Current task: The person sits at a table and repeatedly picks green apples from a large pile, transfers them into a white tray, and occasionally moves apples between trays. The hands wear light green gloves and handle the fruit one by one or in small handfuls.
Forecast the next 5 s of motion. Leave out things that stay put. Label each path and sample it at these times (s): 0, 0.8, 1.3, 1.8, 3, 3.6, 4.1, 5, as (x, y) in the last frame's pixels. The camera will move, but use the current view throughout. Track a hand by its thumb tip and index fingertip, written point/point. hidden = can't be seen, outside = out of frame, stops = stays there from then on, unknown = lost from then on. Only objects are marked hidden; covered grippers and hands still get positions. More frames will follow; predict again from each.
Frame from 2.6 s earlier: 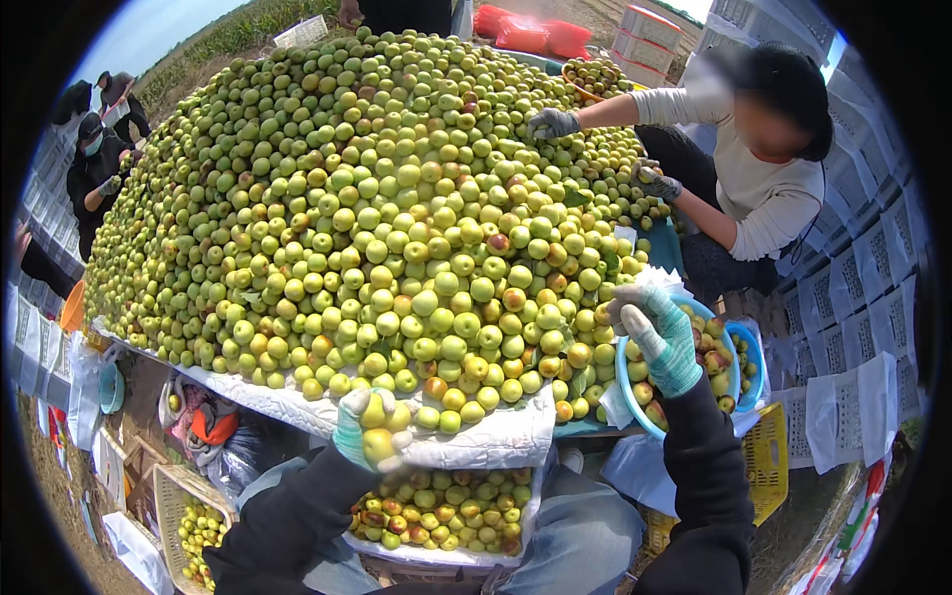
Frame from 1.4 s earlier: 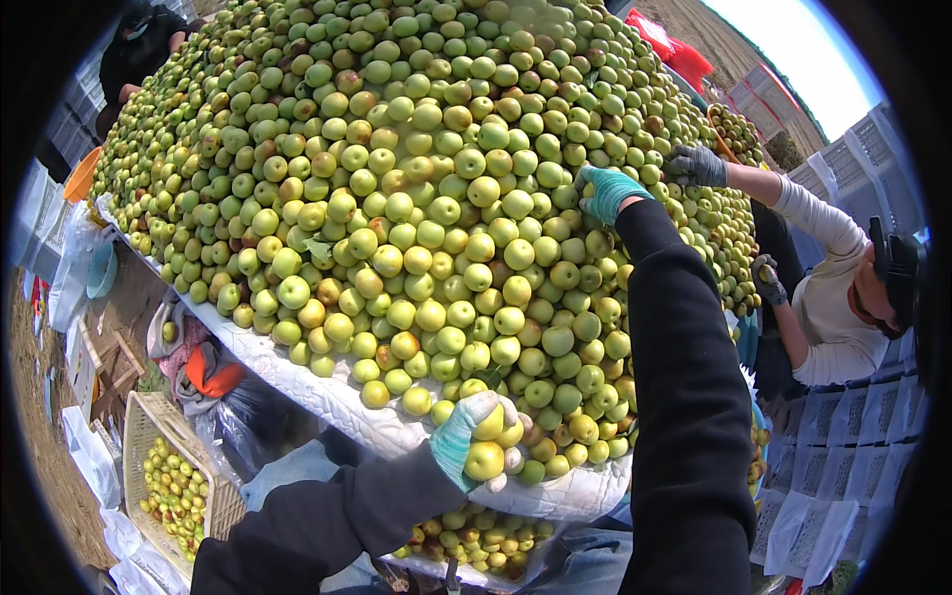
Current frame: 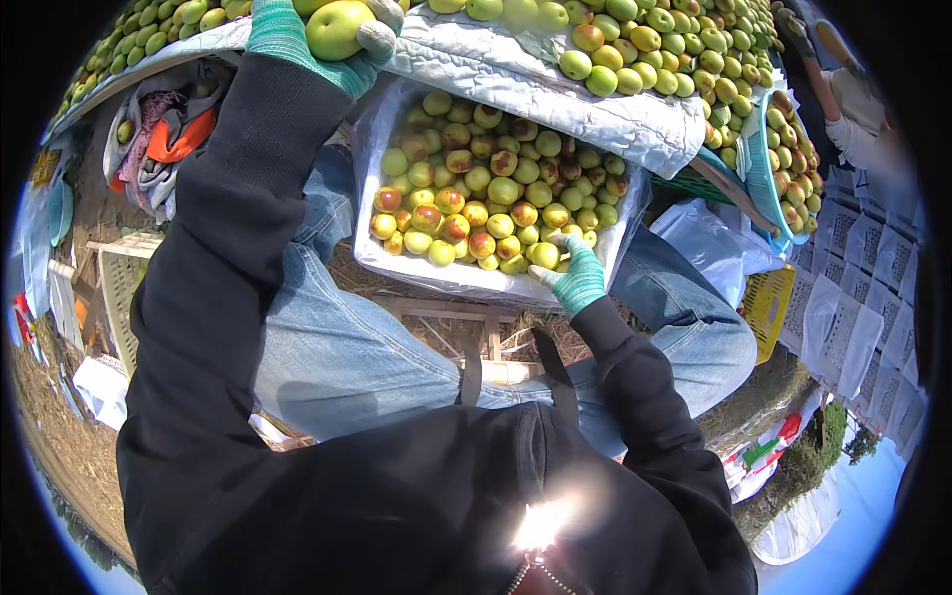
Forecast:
handful of yellow-green apples: (339, 27) (451, 312) (495, 302) (509, 309) (519, 298) hidden hidden hidden
yellow apple with red blush: hidden (471, 301) (522, 291) (587, 243) hidden hidden hidden hidden
left hand: outside (422, 244)/(464, 275) (471, 249)/(513, 267) (505, 259)/(525, 287) (509, 258)/(532, 273) (511, 277)/(512, 283) (500, 275)/(500, 279) (498, 269)/(496, 271)
right hand: (539, 265)/(555, 234) (542, 260)/(559, 238) (545, 303)/(551, 262) (575, 259)/(591, 232) (536, 315)/(541, 281) (601, 277)/(607, 255) (763, 187)/(786, 178) (753, 173)/(764, 181)

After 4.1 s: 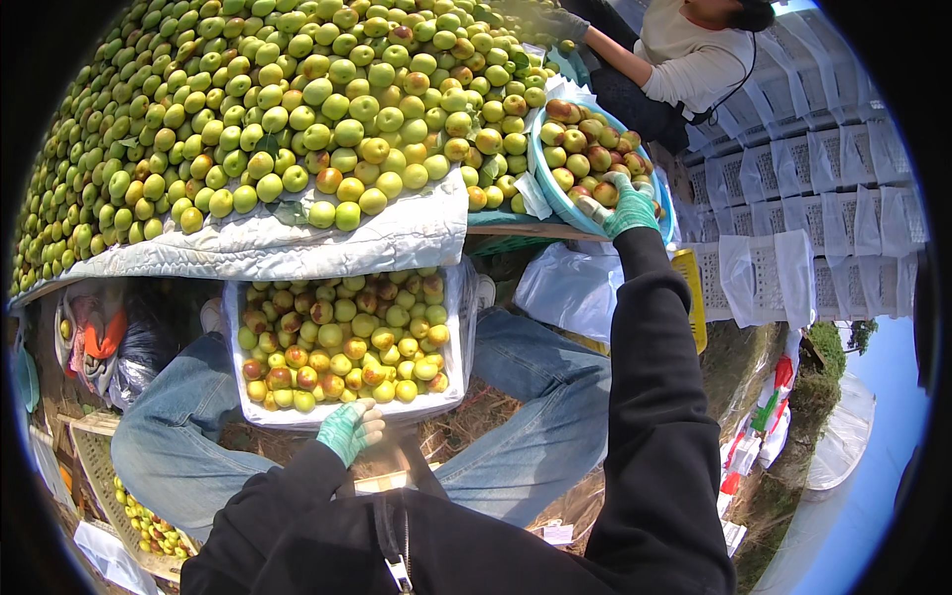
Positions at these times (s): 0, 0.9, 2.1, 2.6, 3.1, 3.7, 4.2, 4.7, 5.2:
handful of red-yellow apples: hidden hidden (348, 437) (368, 437) (348, 465) (358, 445) (348, 430) (355, 426) (359, 421)
green apple with dark red patch: hidden hidden (428, 32) (405, 73) (429, 301) hidden hidden hidden hidden
yellow-red apple: hidden hidden (375, 419) (391, 417) (361, 442) (382, 381) (399, 292) hidden hidden
yellow-red apple: hidden hidden hidden hidden (355, 472) (370, 443) (362, 426) (373, 415) (421, 288)
red-blushed apple: hidden hidden hidden hidden (334, 452) (352, 423) (337, 413) (347, 410) (356, 401)
left hand: (360, 402)/(370, 404) (361, 398)/(367, 397) (316, 406)/(372, 398) (343, 402)/(392, 397) (316, 433)/(351, 420) (333, 400)/(375, 397) (314, 391)/(359, 390) (323, 391)/(362, 383) (326, 386)/(361, 378)
right hand: (583, 205)/(607, 179) (566, 198)/(587, 197) (413, 52)/(424, 34) (401, 100)/(404, 59) (430, 311)/(428, 289) (393, 384)/(375, 356) (394, 310)/(395, 281) (387, 434)/(367, 397) (414, 298)/(418, 275)

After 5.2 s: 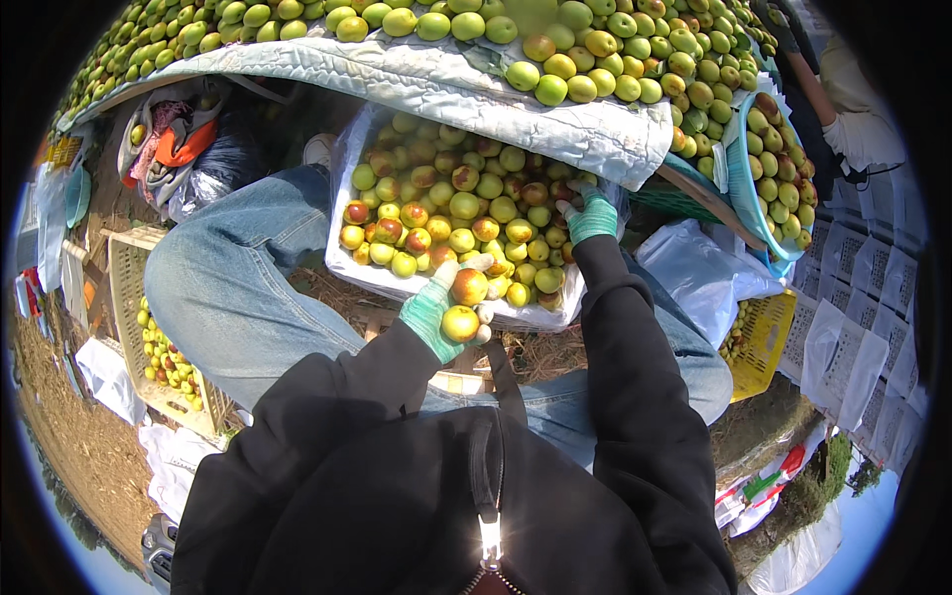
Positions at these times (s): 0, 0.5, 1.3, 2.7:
handful of red-yellow apples: (464, 308) (476, 327) (499, 302) hidden
red-blushed apple: (470, 286) (543, 247) hidden hidden
left hand: (445, 257)/(484, 263) (485, 282)/(493, 287) (462, 254)/(503, 265) (340, 219)/(360, 193)
right hand: (557, 206)/(570, 186) (537, 265)/(554, 230) (494, 319)/(495, 275) (759, 144)/(755, 87)

